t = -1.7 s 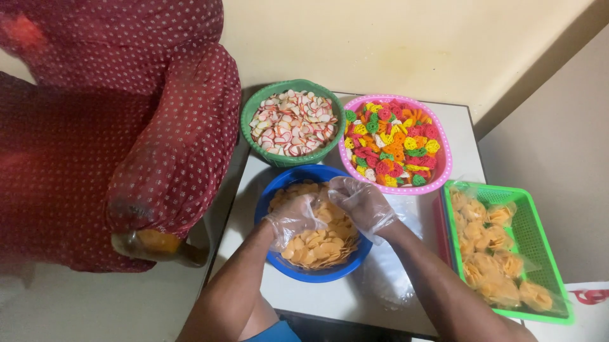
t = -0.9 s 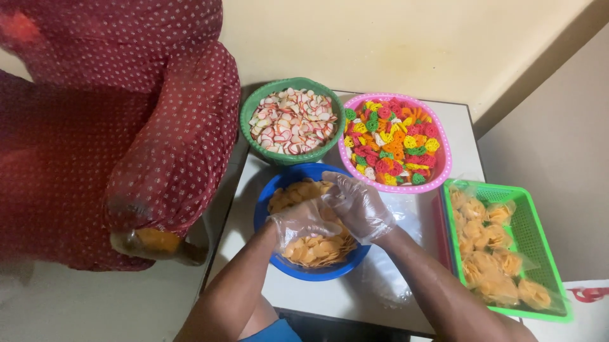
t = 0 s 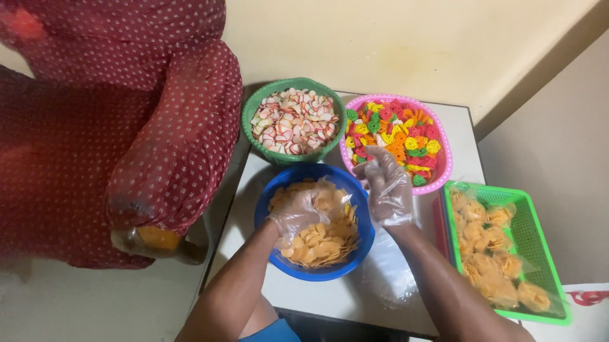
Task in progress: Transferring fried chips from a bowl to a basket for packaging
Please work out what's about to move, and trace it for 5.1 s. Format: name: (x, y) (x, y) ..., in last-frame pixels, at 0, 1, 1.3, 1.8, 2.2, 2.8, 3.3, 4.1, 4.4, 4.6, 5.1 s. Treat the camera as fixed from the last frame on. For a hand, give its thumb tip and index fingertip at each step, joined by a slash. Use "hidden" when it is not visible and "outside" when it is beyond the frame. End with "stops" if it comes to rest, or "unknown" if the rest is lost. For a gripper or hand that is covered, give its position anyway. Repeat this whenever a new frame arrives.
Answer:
small clear plastic bag of chips: (325, 200) (313, 194) (313, 195) (314, 194) (314, 194) (314, 194) (318, 202) (321, 205) (324, 207) (328, 204) (324, 200)
handful of orange chips: hidden hidden hidden hidden hidden (338, 198) (355, 179) hidden hidden hidden hidden
left hand: (328, 223)/(327, 198) (311, 212)/(314, 188) (309, 213)/(311, 188) (307, 212)/(311, 189) (306, 212)/(312, 188) (302, 216)/(311, 194) (313, 219)/(310, 195) (321, 224)/(318, 207) (333, 231)/(318, 212) (311, 205)/(309, 198) (319, 172)/(325, 186)
right hand: (367, 167)/(362, 150) (321, 251)/(320, 245) (321, 251)/(321, 249) (328, 247)/(324, 244) (320, 246)/(318, 243) (330, 219)/(328, 210) (347, 179)/(351, 170) (335, 202)/(332, 175) (338, 191)/(335, 168) (345, 186)/(343, 166) (337, 205)/(330, 166)

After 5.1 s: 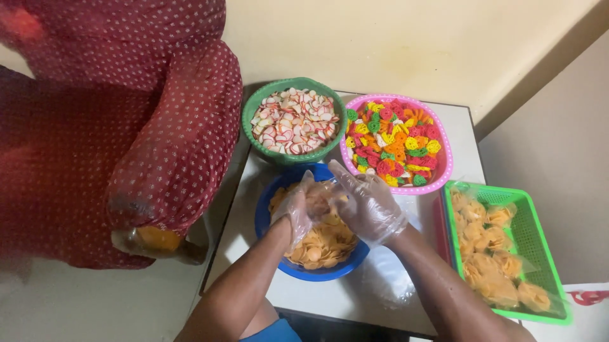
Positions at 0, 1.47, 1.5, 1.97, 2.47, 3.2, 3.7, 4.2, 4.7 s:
small clear plastic bag of chips: (324, 199) (310, 193) (310, 193) (307, 193) (307, 194) (304, 193) (309, 197) (325, 208) (327, 208)
handful of orange chips: hidden hidden hidden hidden hidden (330, 219) (352, 183) (335, 199) hidden
left hand: (320, 171)/(325, 186) (298, 171)/(311, 180) (297, 172)/(310, 181) (292, 172)/(304, 180) (304, 167)/(308, 176) (289, 167)/(296, 180) (299, 171)/(307, 184) (321, 180)/(317, 194) (325, 178)/(321, 193)
right hand: (338, 205)/(330, 166) (305, 260)/(308, 230) (307, 258)/(310, 234) (332, 246)/(324, 240) (321, 256)/(320, 247) (325, 228)/(327, 214) (350, 192)/(352, 180) (337, 213)/(333, 194) (341, 199)/(338, 177)

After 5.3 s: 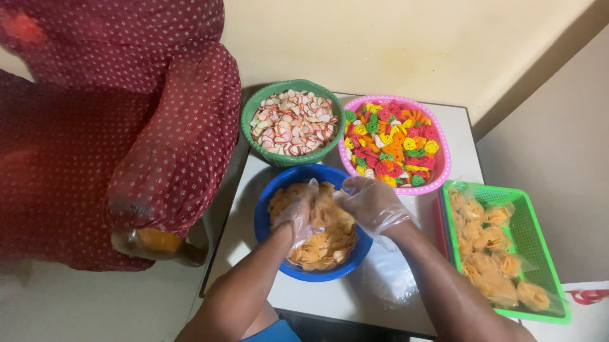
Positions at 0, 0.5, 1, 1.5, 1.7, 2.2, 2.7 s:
small clear plastic bag of chips: (324, 208) (330, 212) (327, 209) (325, 201) (338, 207) (443, 224) (536, 237)
left hand: (325, 177)/(324, 194) (338, 207)/(338, 205) (330, 194)/(331, 203) (332, 186)/(330, 187) (329, 189)/(331, 182) (438, 217)/(443, 199) (519, 223)/(525, 220)
right hand: (335, 197)/(344, 184) (340, 199)/(332, 191) (351, 197)/(339, 186) (337, 208)/(336, 203) (349, 204)/(346, 202) (451, 219)/(446, 213) (569, 234)/(550, 230)

